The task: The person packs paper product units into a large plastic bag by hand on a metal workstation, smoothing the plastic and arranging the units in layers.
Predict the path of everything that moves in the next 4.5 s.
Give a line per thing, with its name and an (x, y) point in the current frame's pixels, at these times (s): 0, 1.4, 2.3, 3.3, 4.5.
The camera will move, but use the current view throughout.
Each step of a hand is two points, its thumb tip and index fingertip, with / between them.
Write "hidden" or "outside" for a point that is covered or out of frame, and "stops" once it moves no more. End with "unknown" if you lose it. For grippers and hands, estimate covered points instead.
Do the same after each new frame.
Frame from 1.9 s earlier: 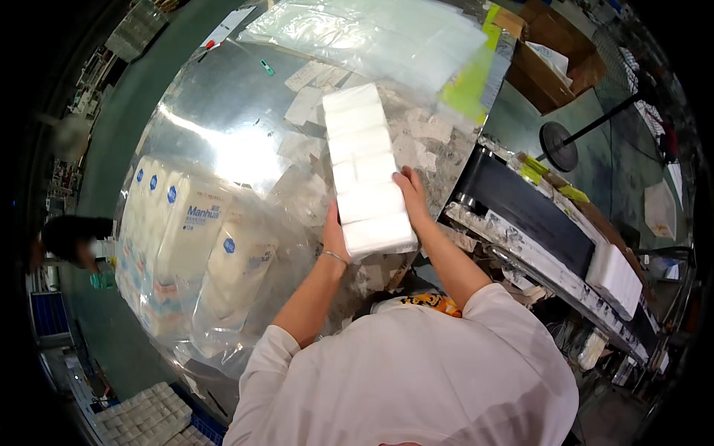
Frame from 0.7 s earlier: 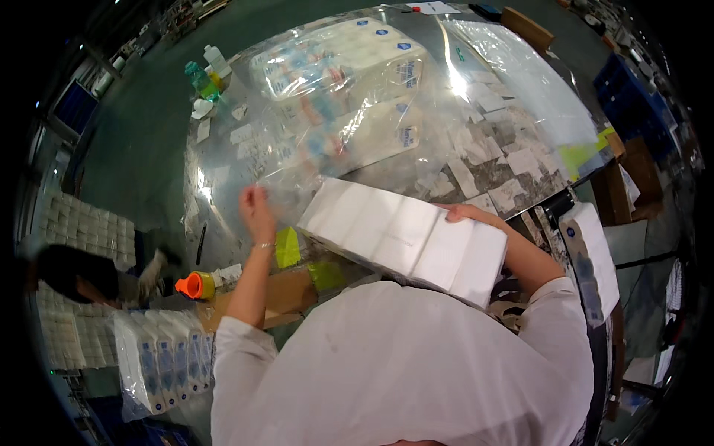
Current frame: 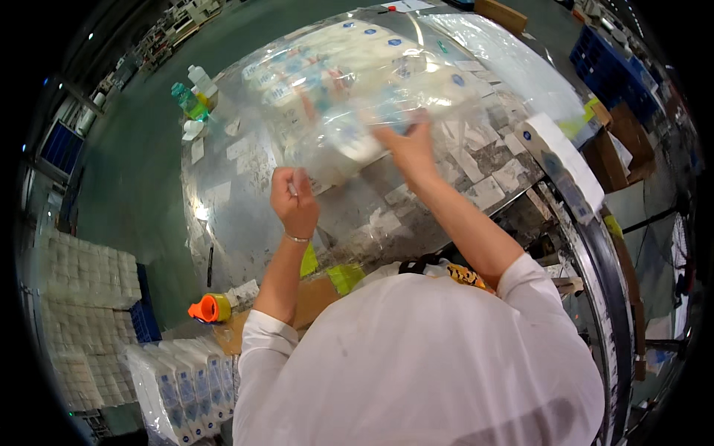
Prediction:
large clear plastic bag of paper roll packs: (346, 100) (335, 117) (339, 121) (320, 110) (332, 106)
wrapped pack of white paper rolls: (396, 115) (352, 132) (352, 131) (352, 107) (352, 99)
wrapped pack of white paper rolls: (561, 165) (561, 165) (561, 165) (561, 165) (489, 153)
left hand: (300, 171)/(300, 176) (272, 169)/(270, 168) (268, 178)/(275, 177) (374, 142)/(372, 142) (485, 138)/(481, 142)
right hand: (378, 129)/(412, 110) (409, 82)/(412, 80) (415, 83)/(412, 86) (406, 143)/(418, 129) (523, 149)/(530, 157)

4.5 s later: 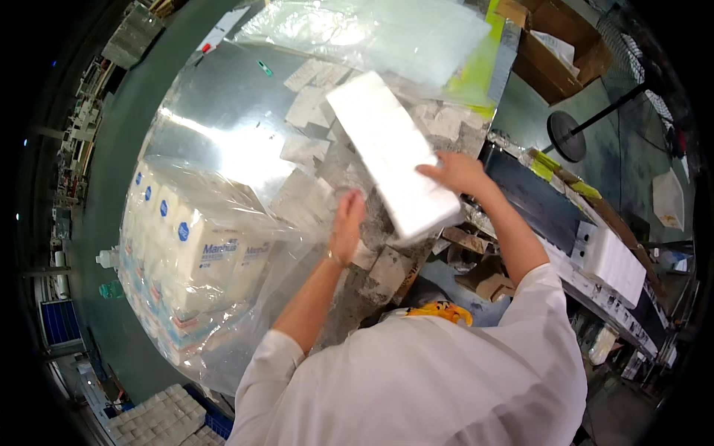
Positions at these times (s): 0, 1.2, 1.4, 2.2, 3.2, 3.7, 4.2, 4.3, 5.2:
large clear plastic bag of paper roll packs: (201, 256) (201, 256) (196, 261) (206, 265) (207, 273) (207, 273) (199, 287) (197, 288) (183, 302)
wrapped pack of white paper rolls: (393, 154) (357, 357) (346, 331) (251, 299) stops
wrapped pack of white paper rolls: (609, 263) (609, 263) (609, 263) (609, 263) (379, 184) (431, 263) (340, 366) (342, 358) (336, 347)
left hand: (359, 199)/(361, 193) (248, 366)/(233, 360) (224, 376)/(221, 376) (286, 360)/(287, 359) (360, 211)/(373, 206) (293, 362)/(262, 356) (219, 381)/(211, 379) (237, 379)/(223, 379) (227, 397)/(224, 396)
right hand: (419, 171)/(439, 160) (394, 356)/(373, 344) (366, 338)/(353, 317) (384, 222)/(380, 212) (408, 176)/(396, 179) (481, 334)/(461, 298) (370, 395)/(343, 356) (374, 388)/(348, 347) (373, 351)/(358, 310)

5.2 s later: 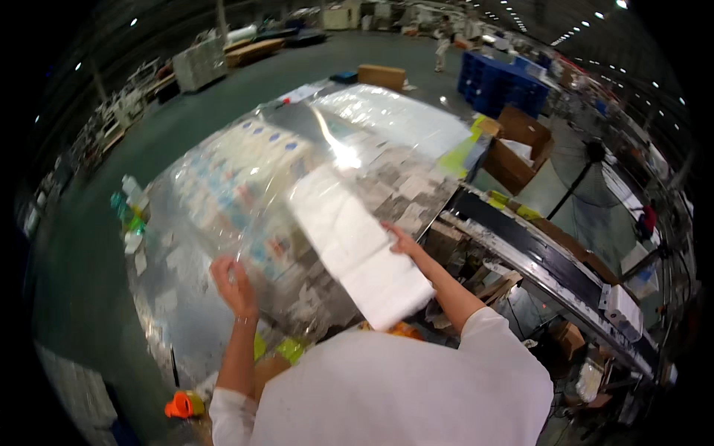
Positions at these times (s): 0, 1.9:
large clear plastic bag of paper roll packs: (245, 195) (257, 210)
left hand: (239, 264)/(236, 262) (248, 271)/(241, 288)
right hand: (388, 249)/(381, 222) (352, 218)/(351, 218)

